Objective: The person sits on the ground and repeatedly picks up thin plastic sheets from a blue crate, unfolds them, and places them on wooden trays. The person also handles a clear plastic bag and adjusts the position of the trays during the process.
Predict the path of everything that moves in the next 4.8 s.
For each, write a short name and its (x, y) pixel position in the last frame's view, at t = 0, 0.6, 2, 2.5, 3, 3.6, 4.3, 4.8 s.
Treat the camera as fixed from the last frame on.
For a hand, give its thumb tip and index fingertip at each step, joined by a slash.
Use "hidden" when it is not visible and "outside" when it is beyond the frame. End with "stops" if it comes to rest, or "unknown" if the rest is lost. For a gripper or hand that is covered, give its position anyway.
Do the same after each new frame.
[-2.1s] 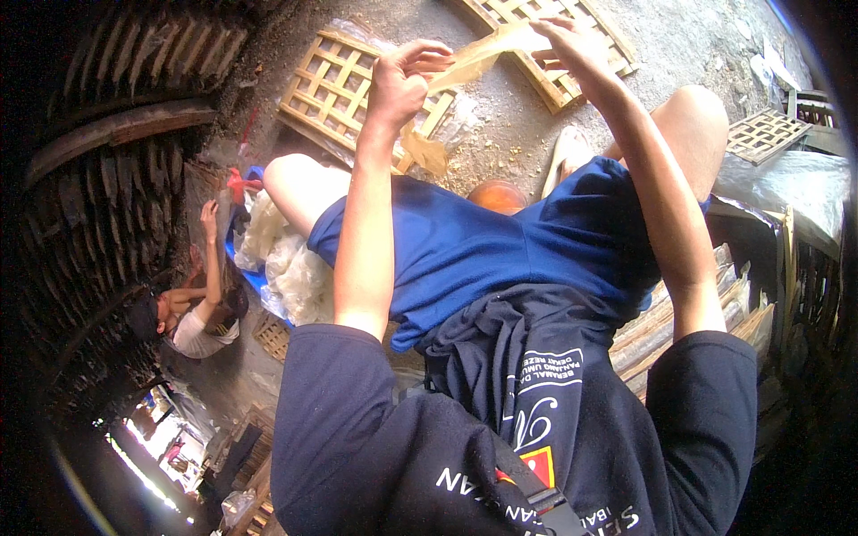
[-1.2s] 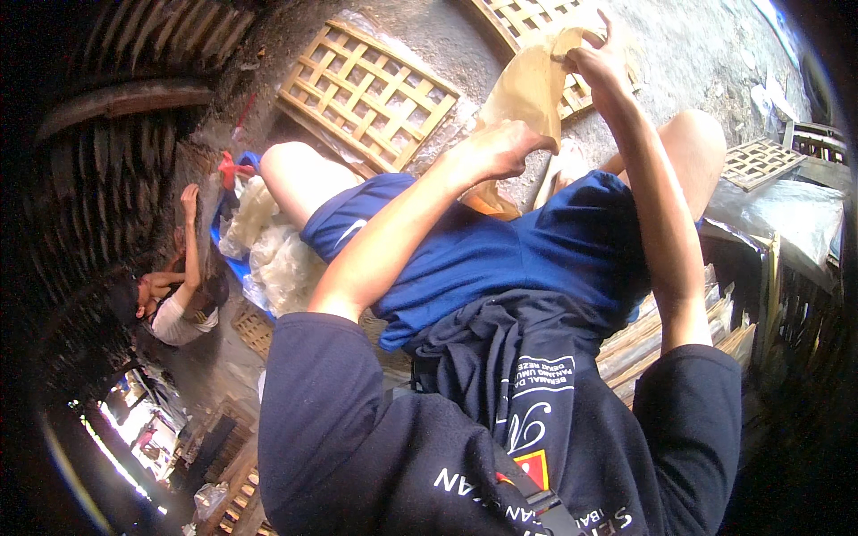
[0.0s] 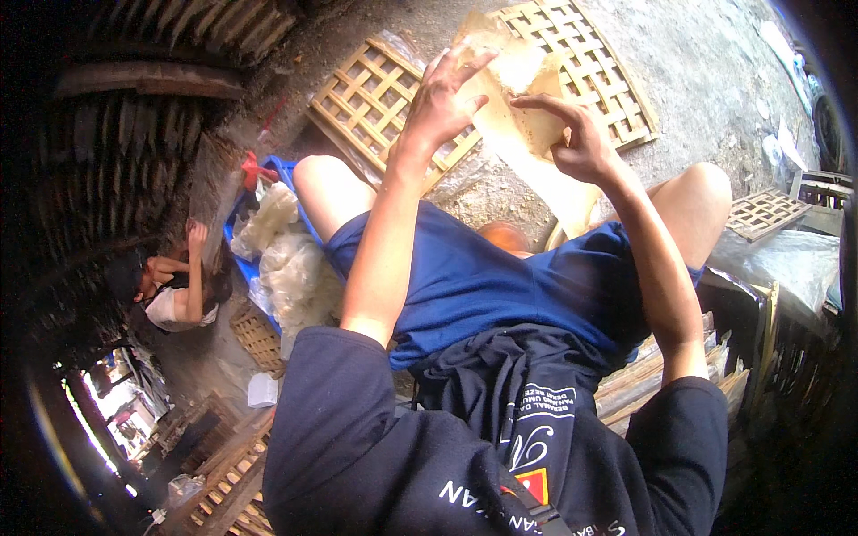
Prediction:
yellowish translucent plastic sheet: (523, 114) (509, 165) (490, 115) (487, 117) (455, 107) (432, 123) (427, 126) (386, 145)
left hand: (485, 96)/(490, 58) (486, 101)/(478, 106) (434, 62)/(453, 69) (428, 63)/(441, 72) (363, 64)/(371, 59) (291, 92)/(294, 87) (272, 123)/(278, 123) (242, 157)/(244, 154)
right hand: (562, 136)/(517, 101) (545, 107)/(558, 69) (553, 120)/(554, 111) (553, 126)/(552, 113) (568, 132)/(557, 112) (605, 85)/(607, 78) (585, 61)/(595, 62) (540, 128)/(524, 115)

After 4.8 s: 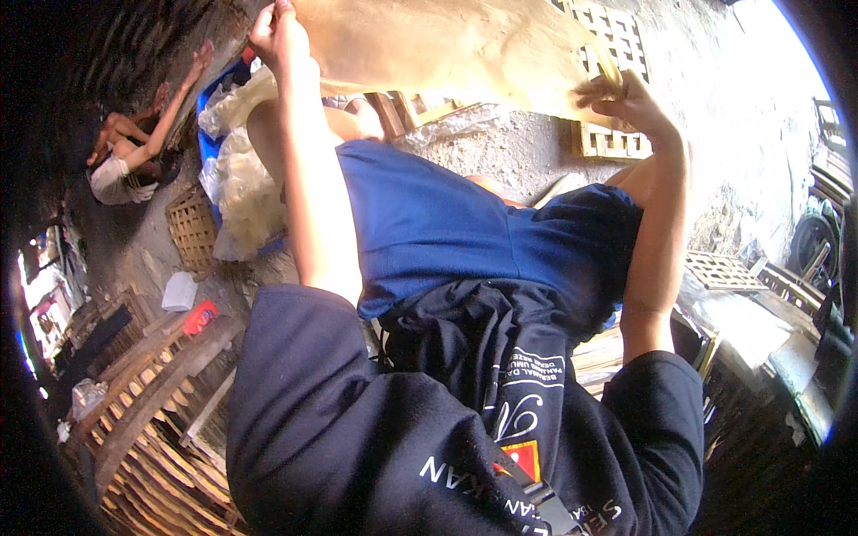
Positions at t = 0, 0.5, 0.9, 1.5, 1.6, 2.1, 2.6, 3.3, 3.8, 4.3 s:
yellowish translucent plastic sheet: (449, 47) (454, 57) (472, 48) (497, 16) (500, 18) outside outside outside outside (425, 47)
left hand: (284, 1)/(284, 1) outside outside outside outside outside/(470, 29) outside outside (347, 19)/(349, 20) (424, 140)/(427, 149)
right hand: (596, 103)/(584, 87) (604, 112)/(600, 93) (609, 104)/(603, 90) (585, 42)/(580, 30) (584, 29)/(576, 19) outside outside outside outside (503, 95)/(511, 89)

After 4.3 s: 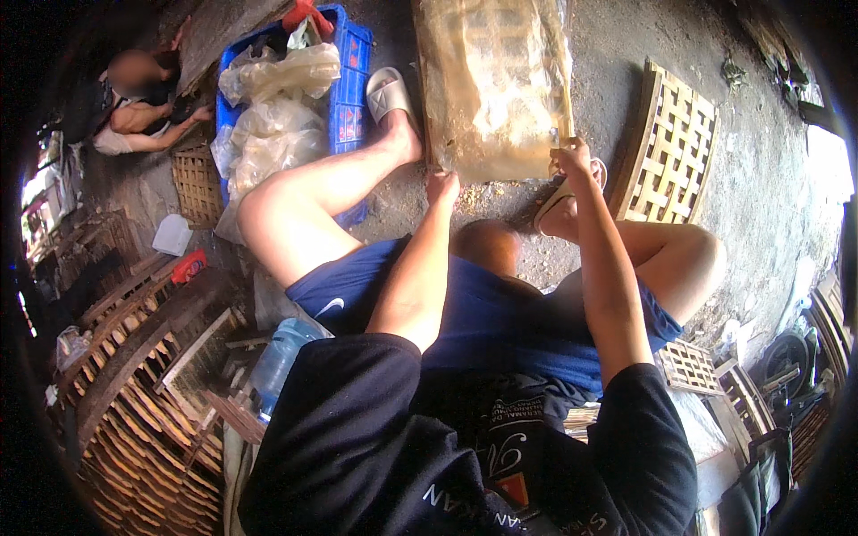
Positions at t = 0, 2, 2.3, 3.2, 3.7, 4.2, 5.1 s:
yellowish translucent plastic sheet: (493, 91) (517, 87) (521, 82) (499, 71) (499, 71) hidden hidden
woven bamboo lattice tray: hidden hidden hidden (794, 183) (667, 120) (536, 136) (503, 84)
left hand: (456, 171)/(456, 179) (435, 123)/(401, 111) (435, 124)/(406, 108) (443, 117)/(412, 118) (589, 66)/(542, 35) (446, 102)/(466, 47) (445, 99)/(416, 77)
right hand: (552, 150)/(562, 143) (604, 281)/(606, 276) (623, 271)/(626, 262) (769, 272)/(782, 243) (686, 202)/(686, 175) (567, 132)/(599, 100) (563, 100)/(574, 97)

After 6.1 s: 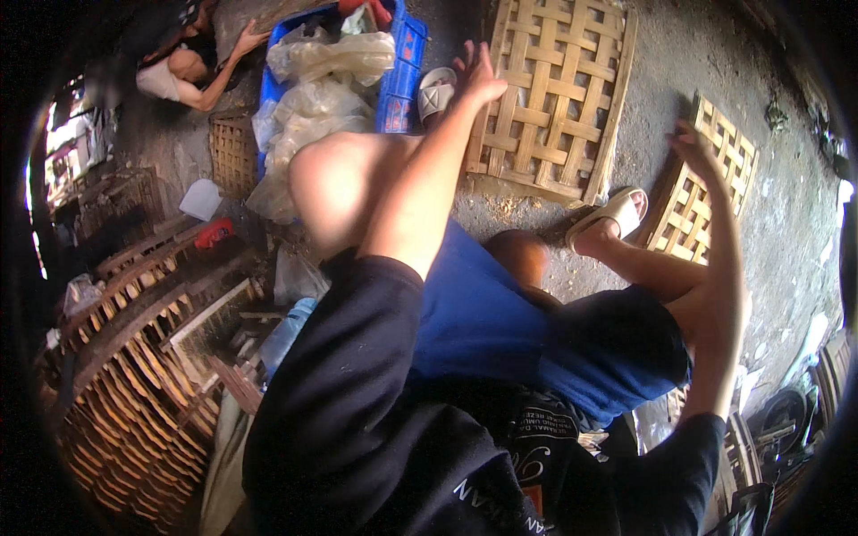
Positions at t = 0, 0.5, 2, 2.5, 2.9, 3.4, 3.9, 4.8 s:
whitish translucent plastic sheet: (332, 58) (363, 53) (337, 26) (563, 198) (547, 216) (544, 196) (544, 214) (556, 195)
left hand: (494, 84)/(466, 43) (367, 39)/outside (265, 20)/outside (540, 223)/(564, 213) (544, 224)/(562, 222) (508, 181)/(527, 178) (538, 249)/(562, 180) (573, 200)/(578, 171)
right hand: (659, 135)/(668, 115) (661, 202)/(673, 165) (625, 189)/(636, 148) (619, 210)/(647, 153) (584, 244)/(590, 195) (606, 236)/(608, 209) (593, 234)/(595, 212) (613, 214)/(614, 182)

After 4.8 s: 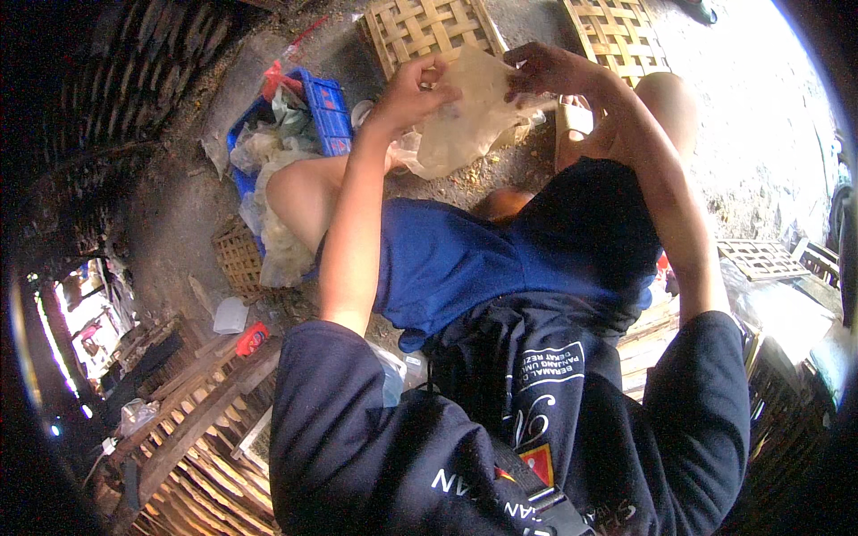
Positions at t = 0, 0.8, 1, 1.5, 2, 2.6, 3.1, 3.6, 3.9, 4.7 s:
whitish translucent plastic sheet: (469, 110) (436, 97) (452, 111) (498, 150) (499, 149) (463, 125) (464, 127) (463, 137) (463, 136) (438, 120)
left hand: (462, 90)/(456, 73) (411, 54)/(410, 45) (433, 77)/(427, 46) (510, 123)/(508, 96) (496, 132)/(493, 128) (422, 80)/(422, 79) (443, 99)/(438, 101) (427, 100)/(424, 103) (439, 101)/(436, 103) (368, 67)/(367, 67)
right hand: (510, 85)/(498, 67) (508, 102)/(504, 95) (511, 109)/(505, 103) (512, 125)/(515, 125) (520, 164)/(513, 140) (518, 147)/(525, 145) (516, 160)/(509, 147) (527, 184)/(522, 165) (511, 165)/(509, 159) (523, 154)/(534, 157)

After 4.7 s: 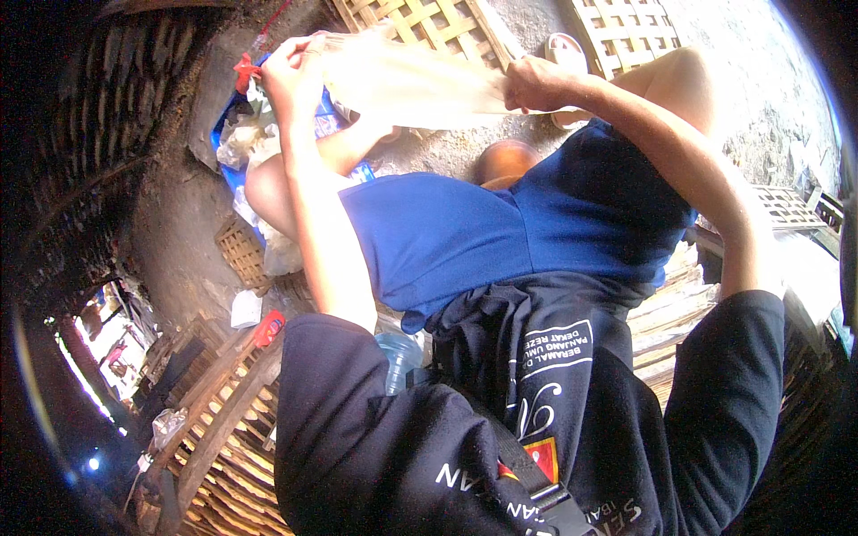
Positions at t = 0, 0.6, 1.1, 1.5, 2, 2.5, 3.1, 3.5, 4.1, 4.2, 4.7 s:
whitish translucent plastic sheet: (409, 80) (401, 77) (396, 59) (406, 64) (509, 80) (514, 38) outside outside (485, 61) (488, 64) (435, 46)
left hand: (324, 40)/(324, 40) (316, 31)/(318, 30) (293, 28)/(299, 27) (331, 27)/(337, 25) (486, 123)/(483, 123) (477, 79)/(470, 53) outside (403, 19)/(406, 12) (488, 35)/(479, 20) (478, 27)/(481, 17) outside
right hand: (510, 103)/(522, 105) (511, 110)/(515, 101) (529, 87)/(527, 73) (509, 92)/(508, 82) outside outside outside outside (491, 21)/outside (493, 19)/outside (538, 31)/(540, 22)

